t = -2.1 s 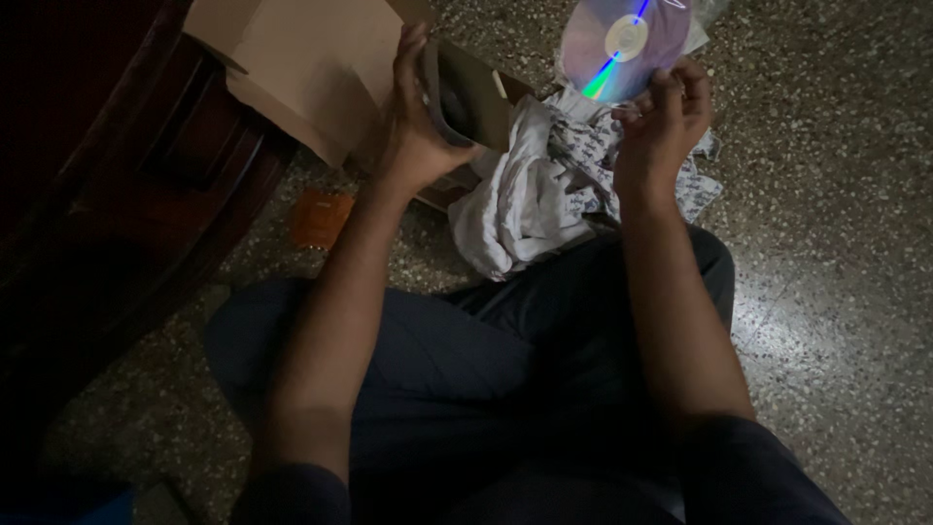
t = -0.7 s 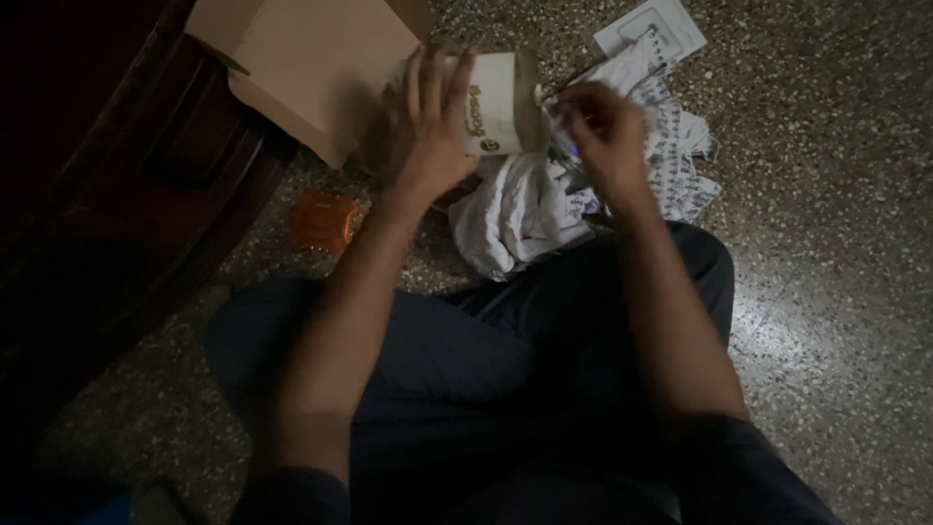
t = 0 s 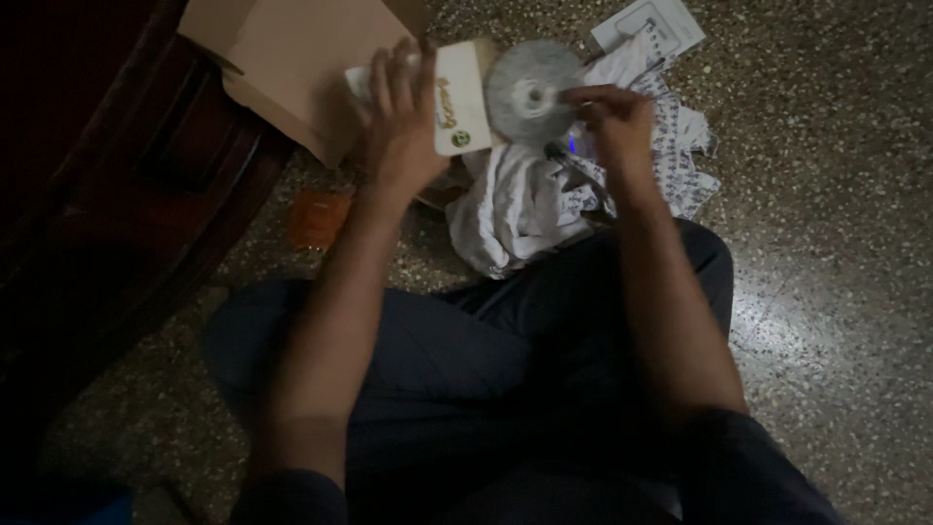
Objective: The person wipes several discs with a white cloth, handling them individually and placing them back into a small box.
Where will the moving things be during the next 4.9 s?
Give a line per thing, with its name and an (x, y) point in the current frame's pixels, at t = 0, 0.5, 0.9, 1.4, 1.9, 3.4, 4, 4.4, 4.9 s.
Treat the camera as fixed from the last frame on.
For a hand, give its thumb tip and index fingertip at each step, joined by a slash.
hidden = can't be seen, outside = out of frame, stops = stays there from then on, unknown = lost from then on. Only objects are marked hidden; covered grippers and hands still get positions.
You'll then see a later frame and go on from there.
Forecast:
small white printed box: (443, 99) (433, 70) (414, 70) (408, 127) (364, 166) stops
gray disc with dense text label: (535, 93) (572, 74) (563, 75) (550, 85) (506, 97) (421, 91) (466, 113) (455, 105) (455, 105)
white disc with blue graphic: hidden hidden hidden hidden (534, 50) (640, 154) stops
plain white cloth: (513, 204) (513, 204) (513, 204) (513, 204) (513, 204) (513, 204) (478, 215) (489, 208) (502, 183)
left hand: (445, 151)/(426, 45) (452, 136)/(378, 31) (457, 127)/(363, 50) (445, 164)/(364, 97) (469, 94)/(463, 100) (371, 61)/(412, 74) (457, 107)/(460, 100) (447, 149)/(443, 106) (464, 163)/(457, 138)
right hand: (590, 116)/(568, 97) (623, 96)/(639, 57) (603, 82)/(604, 79) (576, 88)/(577, 81) (551, 98)/(552, 93) (661, 125)/(678, 110) (460, 220)/(449, 162) (505, 198)/(516, 189) (550, 130)/(546, 138)

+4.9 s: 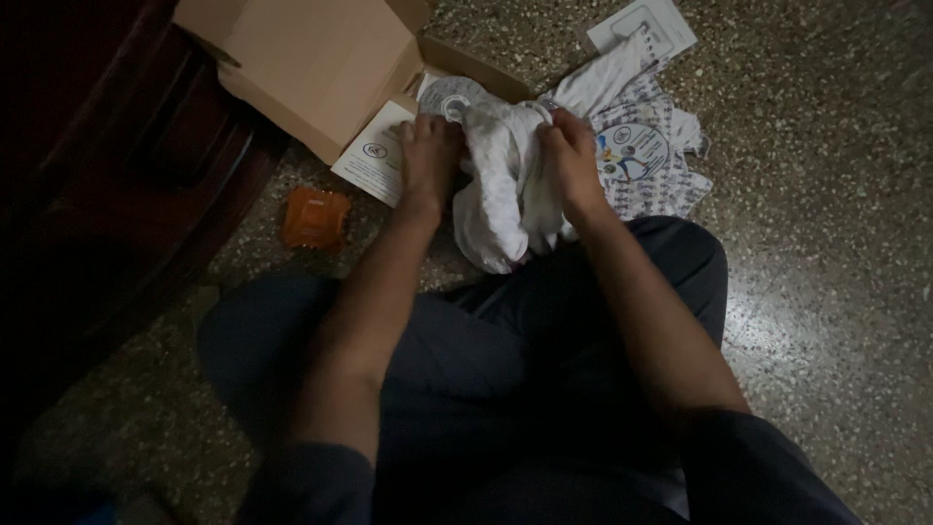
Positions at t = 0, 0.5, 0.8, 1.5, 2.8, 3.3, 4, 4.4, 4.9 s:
gray disc with dense text label: (452, 105) (429, 83) hidden hidden (504, 131) (519, 131) (529, 133) (522, 132) (518, 130)
plain white cloth: (504, 181) (525, 149) (508, 141) (508, 145) (535, 204) (540, 204) stops
left hand: (460, 163)/(453, 138) (397, 60)/(408, 63) (477, 105)/(513, 105) (449, 97)/(500, 94) (457, 90)/(474, 92) (477, 103)/(489, 97) (489, 113)/(500, 99) (476, 107)/(491, 97) (466, 105)/(482, 96)
right hand: (547, 133)/(542, 141) (599, 110)/(584, 110) (485, 166)/(481, 127) (479, 180)/(489, 134) (574, 103)/(516, 98) (580, 96)/(526, 98) (602, 88)/(546, 88) stops

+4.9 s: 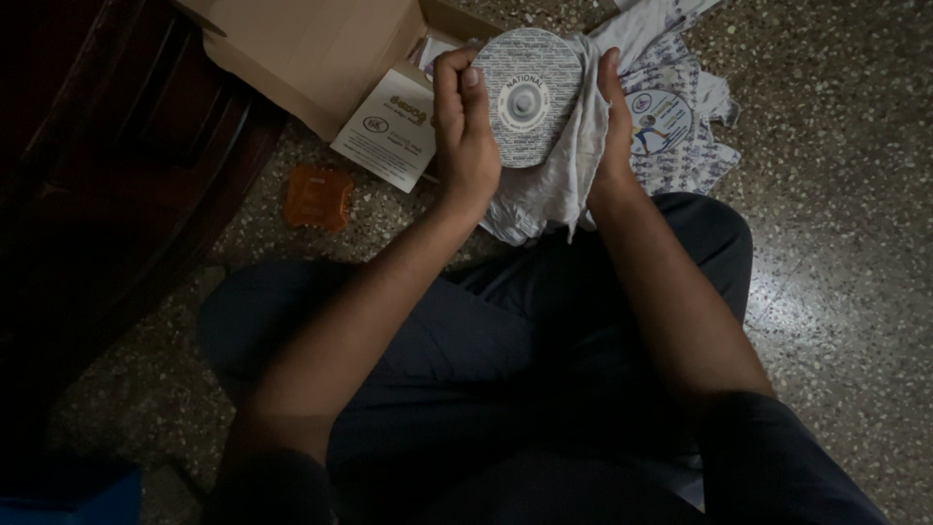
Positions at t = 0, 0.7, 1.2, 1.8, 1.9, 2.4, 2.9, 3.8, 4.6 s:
small white printed box: (389, 127) (389, 127) (389, 127) (389, 127) (389, 127) (389, 127) (389, 127) (389, 127) (409, 114)
gray disc with dense text label: (526, 99) (524, 93) (527, 92) (524, 96) (524, 97) (527, 102) (489, 102) (508, 111) (566, 51)
plain white cloth: (551, 187) (557, 160) (551, 147) (548, 154) (548, 157) (552, 170) (506, 207) (513, 191) (513, 191)
left hand: (469, 73)/(487, 63) (442, 68)/(483, 51) (441, 68)/(481, 51) (448, 70)/(483, 57) (466, 67)/(484, 51) (484, 71)/(496, 65) (451, 84)/(457, 79) (476, 89)/(471, 70) (443, 145)/(387, 69)
right hand: (615, 53)/(550, 52) (622, 44)/(557, 46) (628, 43)/(559, 42) (618, 45)/(553, 47) (614, 45)/(552, 47) (617, 58)/(548, 58) (501, 151)/(485, 139) (528, 103)/(527, 93) (590, 55)/(594, 37)

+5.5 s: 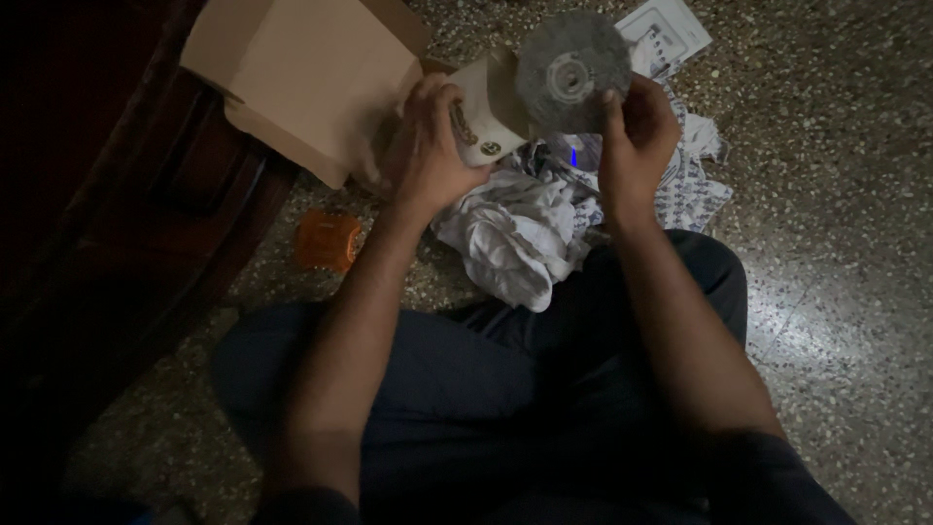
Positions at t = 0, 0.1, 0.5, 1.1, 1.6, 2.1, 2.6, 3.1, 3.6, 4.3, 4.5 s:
small white printed box: (478, 114) (484, 117) (496, 116) (494, 121) (463, 100) (436, 139) (396, 158) stops
gray disc with dense text label: (573, 74) (563, 78) (551, 95) (528, 119) hidden hidden hidden hidden hidden hidden hidden
pale disc in clear plastic sleeve: (576, 153) (576, 153) hidden hidden hidden (576, 104) (547, 118) (487, 74) (489, 75) (496, 108) (497, 111)
plain white cloth: (507, 233) (507, 233) (507, 233) (507, 233) (507, 233) (507, 233) (507, 233) (506, 244) (503, 249) (533, 207) (540, 201)
left hand: (489, 157)/(458, 85) (494, 161)/(462, 88) (508, 161)/(458, 102) (510, 170)/(474, 106) (481, 156)/(437, 83) (455, 169)/(389, 105) (527, 146)/(503, 99) (463, 101)/(464, 95) (460, 96)/(463, 78) (448, 109)/(461, 67) (449, 112)/(461, 71)
right hand: (608, 92)/(613, 81) (603, 96)/(621, 77) (579, 131)/(640, 109) (550, 142)/(550, 85) (553, 127)/(557, 101) (583, 117)/(594, 112) (598, 129)/(594, 108) (518, 240)/(494, 207) (499, 271)/(484, 233) (611, 118)/(568, 106) (640, 117)/(584, 97)

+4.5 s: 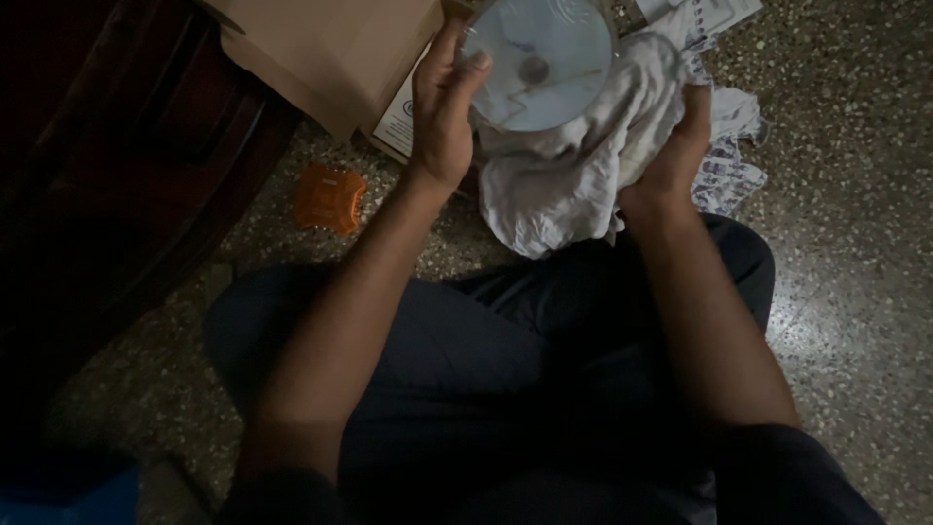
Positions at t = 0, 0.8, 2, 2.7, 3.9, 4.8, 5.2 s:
pale disc in clear plastic sleeve: (535, 64) (528, 45) (516, 51) (506, 71) (486, 105) (513, 93) (507, 98)
plain white cloth: (571, 169) (559, 143) (540, 157) (541, 150) (535, 146) (556, 187) (556, 187)
left hand: (479, 63)/(497, 17) (500, 69)/(508, 52) (499, 75)/(485, 50) (498, 81)/(518, 54) (455, 61)/(501, 56) (513, 95)/(506, 47) (490, 103)/(479, 79)
right hand: (680, 87)/(621, 60) (580, 117)/(579, 105) (536, 120)/(563, 69) (517, 112)/(537, 57) (530, 109)/(547, 55) (539, 113)/(547, 89) (542, 116)/(551, 91)

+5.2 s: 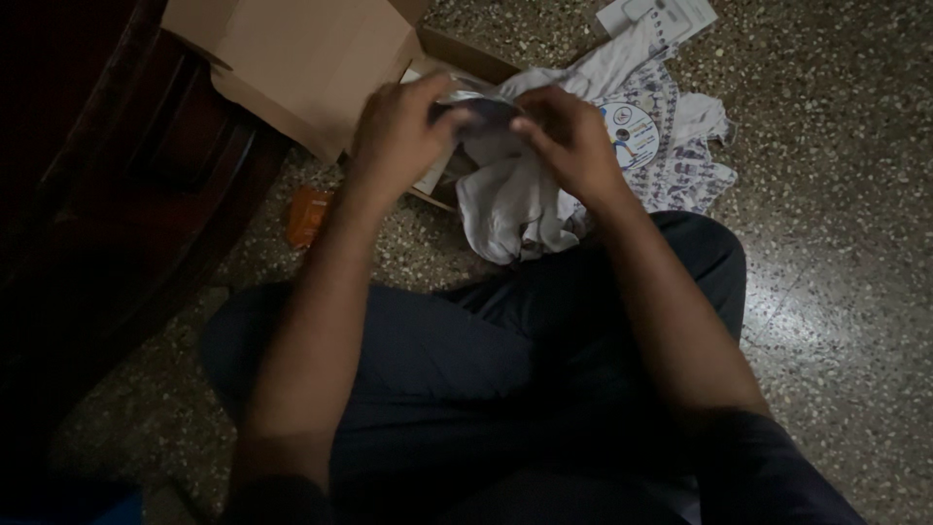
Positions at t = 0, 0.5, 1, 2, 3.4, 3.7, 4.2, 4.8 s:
small white printed box: (423, 143) (423, 143) (423, 143) (441, 92) (499, 96) (494, 91) (498, 97) (505, 110)
pale disc in clear plastic sleeve: (481, 114) (462, 91) (527, 148) (567, 84) (567, 62) (549, 66) (566, 75) (598, 49)
left hand: (465, 119)/(453, 98) (441, 108)/(432, 82) (519, 174)/(510, 133) (462, 153)/(409, 62) (502, 159)/(482, 64) (496, 158)/(473, 58) (492, 155)/(478, 59) (502, 167)/(480, 62)
right hand: (517, 128)/(524, 104) (526, 133)/(540, 115) (532, 131)/(541, 89) (579, 104)/(623, 24) (563, 72)/(605, 24) (562, 82)/(576, 46) (575, 81)/(594, 42) (612, 93)/(689, 36)

